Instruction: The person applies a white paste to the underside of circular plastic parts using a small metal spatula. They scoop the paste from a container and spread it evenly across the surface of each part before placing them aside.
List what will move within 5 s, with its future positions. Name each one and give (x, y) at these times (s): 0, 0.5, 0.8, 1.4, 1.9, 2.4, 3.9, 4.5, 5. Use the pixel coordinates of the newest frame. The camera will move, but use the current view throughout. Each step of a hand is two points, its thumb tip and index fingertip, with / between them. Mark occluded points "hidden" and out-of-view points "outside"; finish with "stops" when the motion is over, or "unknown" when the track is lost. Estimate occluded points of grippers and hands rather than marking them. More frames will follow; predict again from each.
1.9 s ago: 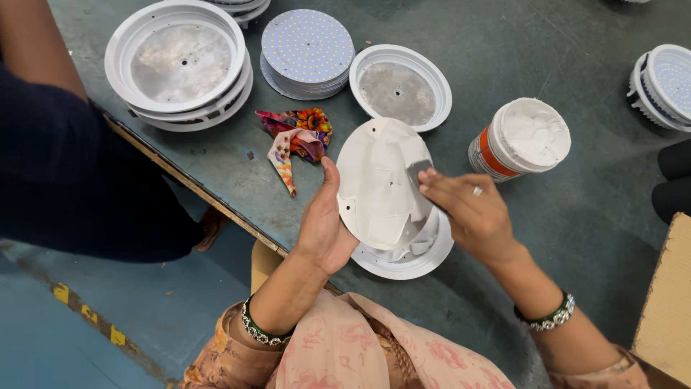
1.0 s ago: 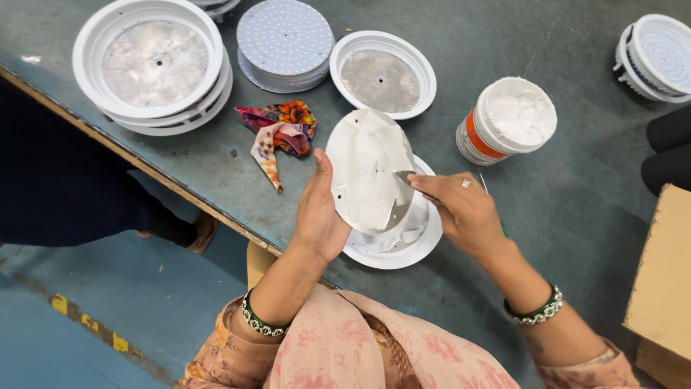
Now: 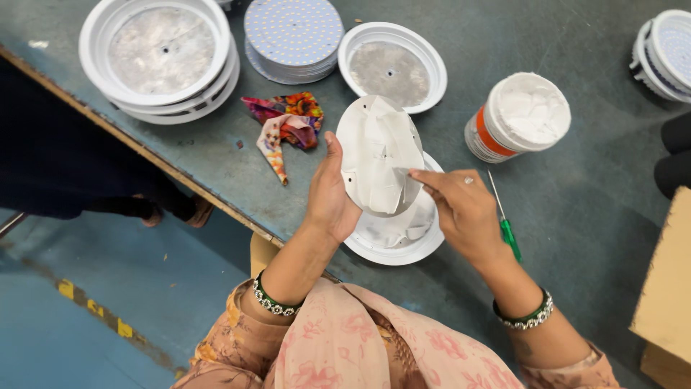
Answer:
round LED board: (379, 156) (368, 151) (364, 149) (383, 155) (380, 154) (400, 163) (401, 180) (405, 185) (394, 171)
small metal spatula: (404, 175) (398, 202) (385, 225) (392, 172) (401, 208) (445, 152) (436, 153) (425, 133) (372, 174)
left hand: (326, 136)/(369, 128) (314, 136)/(350, 121) (310, 135)/(346, 118) (338, 157)/(382, 135) (334, 149)/(372, 126) (343, 153)/(383, 139) (348, 169)/(383, 154) (360, 171)/(390, 151) (347, 161)/(383, 144)
right hand: (426, 189)/(414, 174) (421, 223)/(408, 210) (413, 238)/(399, 223) (420, 195)/(402, 178) (438, 227)/(413, 213) (473, 173)/(463, 154) (448, 176)/(437, 156) (440, 152)/(433, 135) (395, 198)/(381, 177)

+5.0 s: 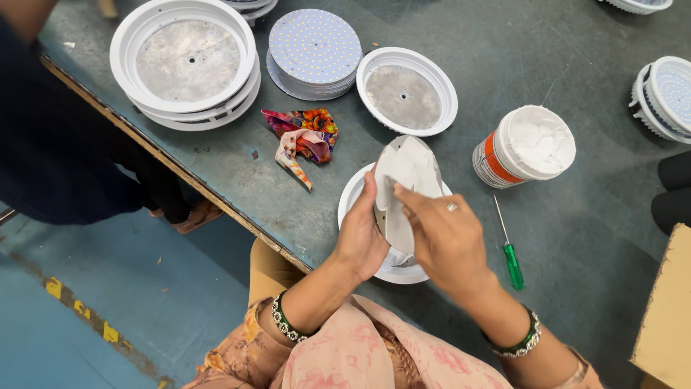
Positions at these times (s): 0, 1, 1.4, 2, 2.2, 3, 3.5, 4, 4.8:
round LED board: (409, 186) (409, 211) (419, 221) (398, 209) (384, 171) (533, 59) (596, 92) stops
white round lamp housing: (393, 227) (393, 227) (393, 227) (400, 210) (384, 172) (536, 58) (599, 91) stops
white round lamp housing: (406, 92) (406, 92) (406, 92) (406, 92) (406, 92) (406, 92) (406, 92) (414, 171) (425, 195)
small metal spatula: (391, 187) (597, 235) (570, 241) (520, 238) (513, 239) (482, 248) (489, 253) (492, 247) (493, 257)
colorful floral rag: (302, 137) (302, 137) (302, 137) (302, 137) (302, 137) (302, 137) (302, 137) (302, 137) (335, 158)
left hand: (365, 173)/(399, 159) (412, 269)/(435, 245) (418, 231)/(422, 216) (353, 195)/(355, 186) (333, 164)/(340, 152) (518, 43)/(513, 53) (505, 82)/(501, 69) (384, 165)/(387, 149) (325, 163)/(328, 134)
right hand: (411, 212)/(400, 190) (615, 247)/(606, 234) (589, 252)/(582, 242) (538, 245)/(536, 241) (531, 244)/(528, 239) (502, 252)/(491, 243) (510, 259)/(501, 251) (512, 254)/(512, 249) (514, 260)/(509, 252)

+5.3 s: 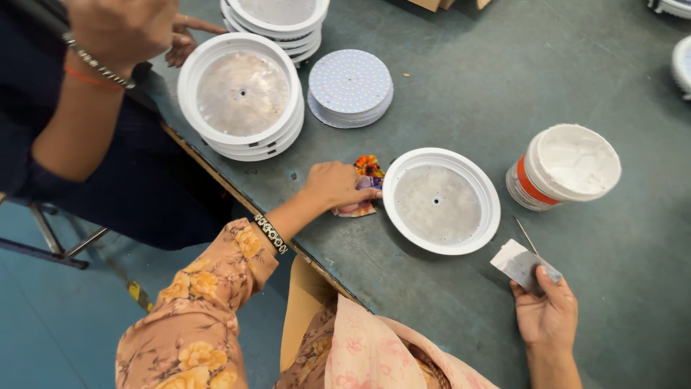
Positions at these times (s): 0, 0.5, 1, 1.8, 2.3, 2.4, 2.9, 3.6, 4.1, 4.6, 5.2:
white round lamp housing: (441, 201) (441, 201) (441, 201) (438, 224) (439, 225) (440, 224) (440, 226) (430, 226) stops
small metal spatula: (524, 266) (521, 268) (517, 256) (574, 154) (602, 148) (613, 141) (652, 141) (416, 207) (463, 235) (400, 208) (415, 194)
colorful floral rag: (362, 186) (362, 206) (339, 181) stops
left hand: (377, 194)/(349, 191) (364, 203)/(353, 208) (326, 163)/(331, 140) (394, 199)/(391, 185) (395, 199)/(391, 187) (396, 199)/(392, 186) (399, 197)/(394, 184) (385, 190)/(393, 186) (391, 192)/(396, 186) (384, 190)/(400, 182) (391, 195)/(408, 181)
right hand: (545, 270)/(542, 262) (522, 231)/(519, 224) (537, 259)/(533, 253) (591, 156)/(574, 150) (635, 152)/(620, 142) (645, 147)/(636, 135) (671, 132)/(664, 131) (429, 227)/(412, 209) (480, 241)/(466, 227) (419, 218)/(402, 204) (425, 200)/(418, 189)

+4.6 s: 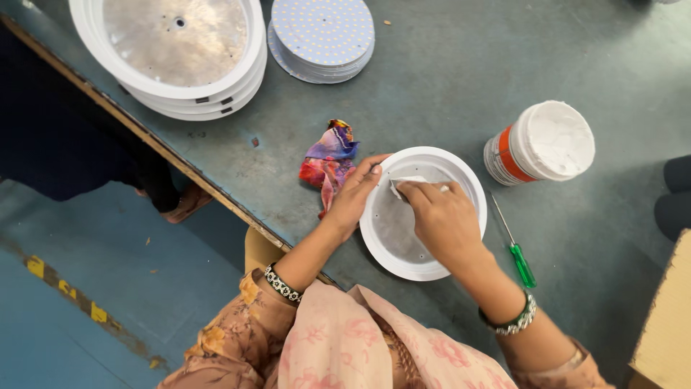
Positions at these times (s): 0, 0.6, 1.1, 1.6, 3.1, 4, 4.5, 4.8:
small metal spatula: (398, 190) (421, 178) (410, 189) (402, 216) (427, 236) (393, 249) (434, 257) (459, 245)
left hand: (378, 167)/(393, 159) (392, 176)/(407, 159) (396, 170)/(407, 153) (389, 166)/(403, 152) (387, 172)/(404, 167) (385, 173)/(401, 166) stops
right hand: (418, 203)/(401, 186) (432, 185)/(426, 173) (419, 199)/(411, 183) (436, 229)/(405, 217) (457, 251)/(434, 238) (419, 266)/(396, 253) (460, 275)/(449, 271) (480, 254)/(463, 248)

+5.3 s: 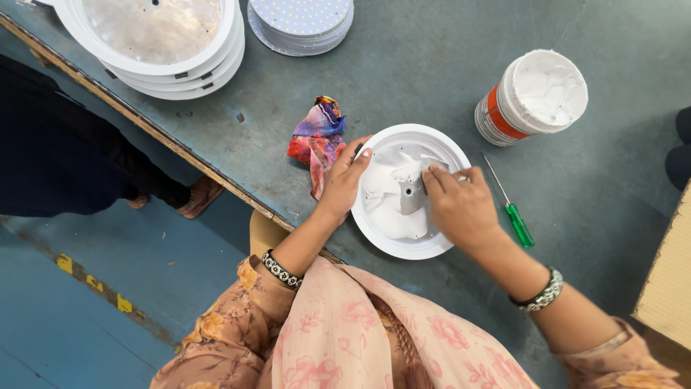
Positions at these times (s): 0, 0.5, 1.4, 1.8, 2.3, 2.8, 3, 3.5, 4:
small metal spatula: (431, 171) (536, 146) (570, 77) (548, 74) (570, 121) (415, 149) (408, 142) (415, 145) (398, 171)
right hand: (435, 189)/(427, 170) (548, 170)/(535, 150) (588, 73)/(577, 64) (574, 78)/(561, 66) (565, 126)/(565, 109) (441, 162)/(424, 147) (433, 157)/(415, 139) (435, 161)/(419, 146) (419, 180)/(402, 165)

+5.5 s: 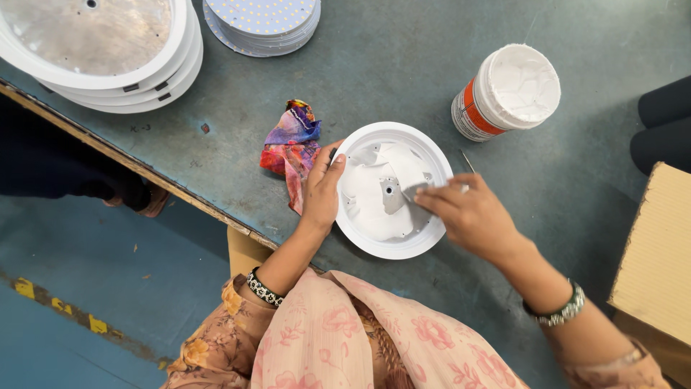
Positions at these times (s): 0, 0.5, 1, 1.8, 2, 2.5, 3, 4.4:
white round lamp housing: (392, 190) (395, 191) (396, 193) (393, 189) (392, 189) (393, 188) (388, 178) (386, 162)
small metal spatula: (416, 196) (394, 159) (423, 219) (380, 186) (400, 148) (422, 195) (415, 159) (387, 180)
left hand: (341, 156)/(349, 145) (344, 156)/(353, 146) (345, 157)/(353, 146) (344, 154)/(352, 144) (343, 154)/(351, 144) (343, 153)/(351, 143) (337, 153)/(341, 138) (333, 153)/(333, 137)
right hand: (443, 208)/(417, 198) (426, 169)/(402, 161) (449, 232)/(422, 220) (401, 185)/(382, 175) (417, 157)/(403, 149) (448, 204)/(423, 195) (430, 167)/(420, 158) (405, 198)/(386, 182)

